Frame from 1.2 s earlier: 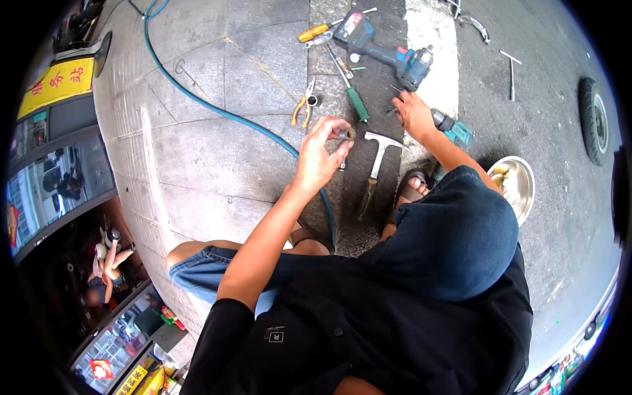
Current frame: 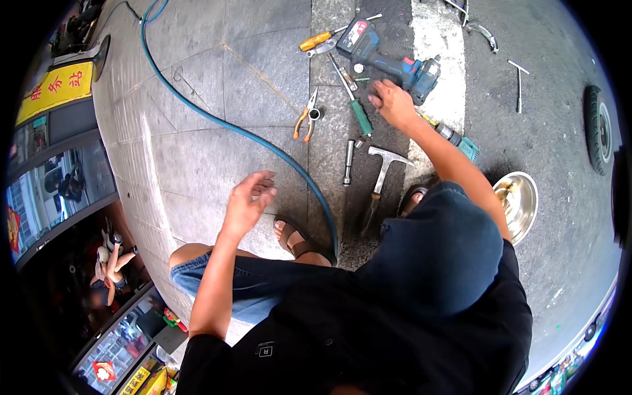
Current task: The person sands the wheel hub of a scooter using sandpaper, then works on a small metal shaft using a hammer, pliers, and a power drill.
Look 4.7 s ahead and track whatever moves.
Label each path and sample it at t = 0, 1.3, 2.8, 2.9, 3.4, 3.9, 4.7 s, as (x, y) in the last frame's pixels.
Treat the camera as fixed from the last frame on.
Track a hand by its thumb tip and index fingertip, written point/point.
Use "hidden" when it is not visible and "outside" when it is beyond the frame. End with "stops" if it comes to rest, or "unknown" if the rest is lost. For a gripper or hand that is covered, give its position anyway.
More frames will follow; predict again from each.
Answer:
small metal bushing: (359, 143) (359, 143) (359, 143) (356, 161) (366, 155) (392, 137) (330, 31)
left hand: (276, 189)/(274, 173) (363, 118)/(362, 110) (353, 159)/(350, 139) (354, 161)/(352, 143) (347, 158)/(340, 138) (346, 100)/(366, 98) (289, 70)/(281, 56)
right hand: (371, 97)/(377, 91) (409, 152)/(412, 143) (402, 154)/(406, 146) (397, 162)/(399, 155) (403, 165)/(404, 161) (455, 160)/(464, 150) (494, 50)/(500, 43)

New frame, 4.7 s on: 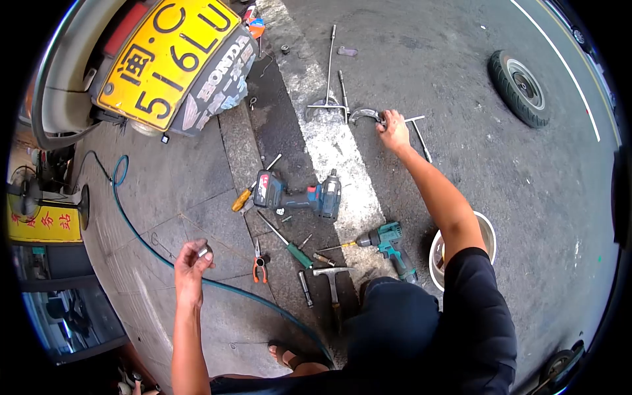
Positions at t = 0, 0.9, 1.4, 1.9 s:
small metal bushing: (202, 252) (262, 330) (260, 328) (261, 341)
left hand: (211, 256)/(206, 244) (262, 325)/(260, 322) (265, 328)/(261, 323) (263, 339)/(261, 334)
right hand: (378, 127)/(381, 116) (344, 77)/(350, 53) (346, 75)/(348, 56) (344, 72)/(348, 53)

